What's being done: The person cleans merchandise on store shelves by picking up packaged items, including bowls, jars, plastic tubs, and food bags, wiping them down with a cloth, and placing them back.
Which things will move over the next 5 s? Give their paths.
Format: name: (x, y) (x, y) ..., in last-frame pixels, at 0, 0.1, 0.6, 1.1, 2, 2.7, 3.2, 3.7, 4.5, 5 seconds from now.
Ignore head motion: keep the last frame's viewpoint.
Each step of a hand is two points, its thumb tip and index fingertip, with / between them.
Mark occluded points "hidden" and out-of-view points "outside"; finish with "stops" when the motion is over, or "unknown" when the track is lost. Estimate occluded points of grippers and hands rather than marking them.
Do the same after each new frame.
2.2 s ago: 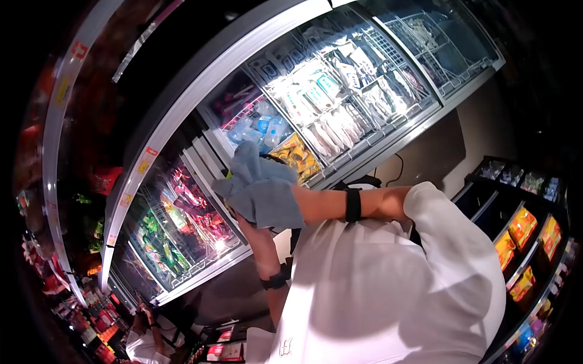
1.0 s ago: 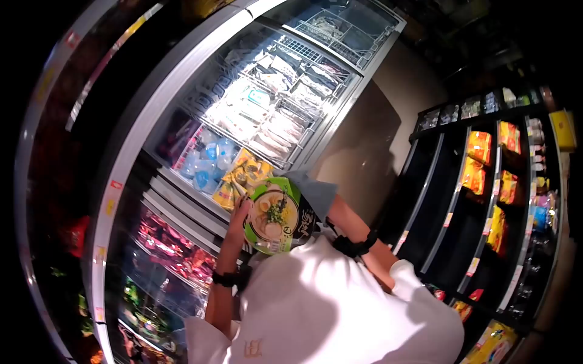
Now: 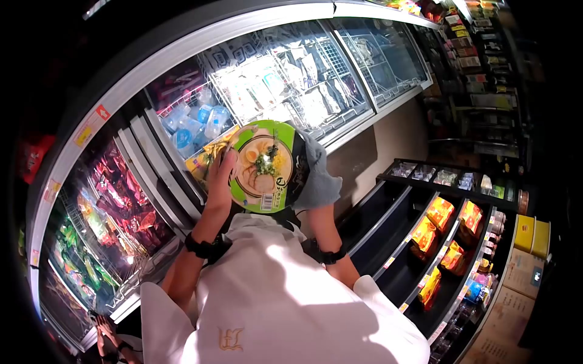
blue-gray cleaning cloth: (318, 177) (316, 176) (332, 141) (296, 158) (253, 188) (275, 241) (278, 232) (258, 217) (264, 214) (353, 212)
green and black instant noodle bowl: (267, 167) (264, 148) (283, 169) (255, 162) (201, 208) (240, 263) (222, 272) (222, 248) (220, 174) outside
left hand: (229, 152)/(238, 148) (225, 139)/(236, 136) (240, 147)/(259, 144) (265, 174)/(221, 120) (162, 209)/(178, 192) (207, 251)/(206, 221) (183, 258)/(196, 244) (222, 258)/(190, 238) (188, 173)/(180, 145) outside
right hand: (307, 172)/(320, 148) (302, 176)/(320, 150) (318, 141)/(313, 136) (264, 168)/(295, 120) (242, 237)/(233, 203) (258, 245)/(248, 233) (278, 249)/(269, 238) (236, 240)/(225, 214) (261, 245)/(254, 212) (343, 203)/(350, 181)

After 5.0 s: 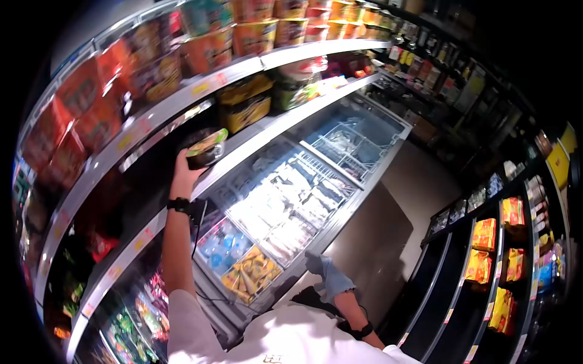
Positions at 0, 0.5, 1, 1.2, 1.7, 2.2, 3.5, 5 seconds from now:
blue-gray cleaning cloth: (330, 276) (389, 260) (396, 250) (403, 227) (421, 183) (423, 127) (358, 130) (391, 145)
green and black instant noodle bowl: (207, 149) (216, 140) hidden hidden hidden hidden hidden hidden
left hand: (195, 151)/(198, 145) (221, 147)/(202, 137) (338, 216)/(333, 206) (351, 201)/(347, 188) (381, 183)/(377, 177) (383, 177)/(379, 174) (370, 141)/(364, 136) (383, 143)/(384, 142)
right hand: (315, 270)/(317, 252) (380, 262)/(383, 252) (393, 244)/(394, 237) (404, 225)/(404, 220) (423, 185)/(421, 181) (419, 133)/(417, 130) (370, 132)/(369, 133) (398, 144)/(397, 148)

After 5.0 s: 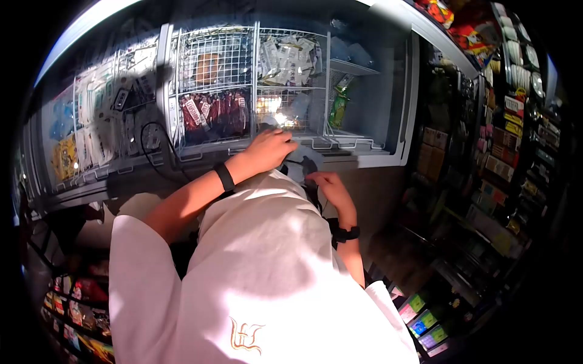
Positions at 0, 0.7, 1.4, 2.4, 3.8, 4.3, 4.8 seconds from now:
blue-gray cleaning cloth: (299, 167) (297, 175) (275, 156) (404, 302) (401, 234) (415, 244) (428, 222)
red and yellow snack bag: (437, 11) (437, 11) (437, 11) (437, 11) (437, 11) (433, 4) (442, 169)
left hand: (283, 151)/(288, 150) (302, 168)/(308, 163) (275, 150)/(276, 144) (406, 290)/(421, 284) (454, 0)/outside outside (444, 177)/(448, 155)
right hand: (315, 177)/(308, 177) (316, 169)/(310, 169) (295, 167)/(293, 161) (412, 305)/(402, 298) (407, 227)/(418, 210) (417, 237)/(424, 222) (433, 203)/(445, 200)

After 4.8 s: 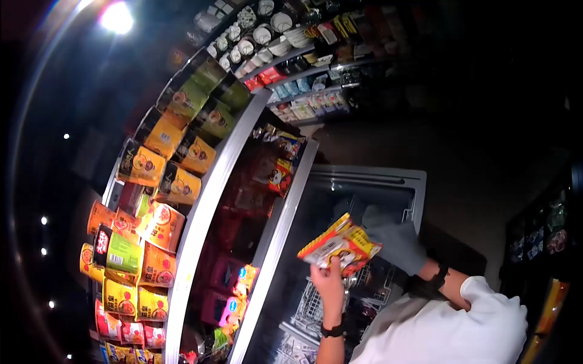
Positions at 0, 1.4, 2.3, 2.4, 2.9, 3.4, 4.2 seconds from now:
blue-gray cleaning cloth: (395, 240) (377, 257) (358, 261) (360, 256) (362, 245) (425, 190) (543, 298)
red and yellow snack bag: (341, 247) (350, 255) (336, 272) (337, 273) (329, 244) (248, 198) hidden
left hand: (336, 257)/(326, 250) (354, 276)/(358, 261) (342, 284)/(313, 275) (348, 282)/(310, 278) (338, 249)/(310, 247) (256, 196)/(261, 207) (340, 194)/(314, 189)
right hand: (370, 246)/(370, 233) (377, 273)/(368, 259) (355, 281)/(346, 269) (353, 278)/(344, 270) (356, 249)/(347, 241) (431, 181)/(416, 178) unknown

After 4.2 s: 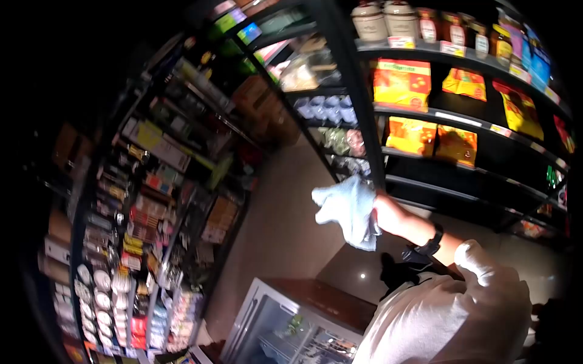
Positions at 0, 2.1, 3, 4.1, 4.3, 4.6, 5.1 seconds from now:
blue-gray cleaning cloth: (349, 209) (497, 150) (467, 142) (443, 153) (451, 143) stops
dark jar with gold lid: (479, 41) (504, 42) (474, 128) (435, 146) (429, 144) (431, 147) (416, 163)
left hand: (223, 359)/outside (493, 42)/(477, 23) (463, 128)/(451, 122) (441, 163)/(416, 153) (436, 162)/(413, 157) (419, 150)/(415, 145) (391, 162)/(405, 148)
right hand: (361, 192)/(343, 196) (490, 144)/(492, 127) (467, 143)/(457, 132) (443, 165)/(434, 161) (450, 161)/(445, 140) (452, 158)/(441, 141) (453, 137)/(432, 130)

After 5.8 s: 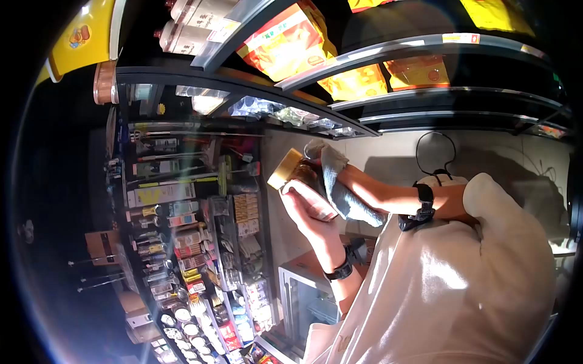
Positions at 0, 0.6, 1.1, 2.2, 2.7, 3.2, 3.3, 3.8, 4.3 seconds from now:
blue-gray cleaning cloth: (339, 184) (364, 169) (415, 146) (460, 113) (457, 99) (510, 43) (515, 48) hidden hidden
dark jar with gold lid: (302, 184) (329, 153) outside hidden hidden hidden hidden hidden hidden
left hand: (283, 197)/(287, 176) (341, 151)/(308, 145) (368, 12)/outside unknown
right hand: (327, 167)/(318, 179) (359, 145)/(348, 150) (413, 144)/(410, 146) (462, 104)/(452, 101) (462, 86)/(447, 85) (509, 37)/(496, 24) unknown

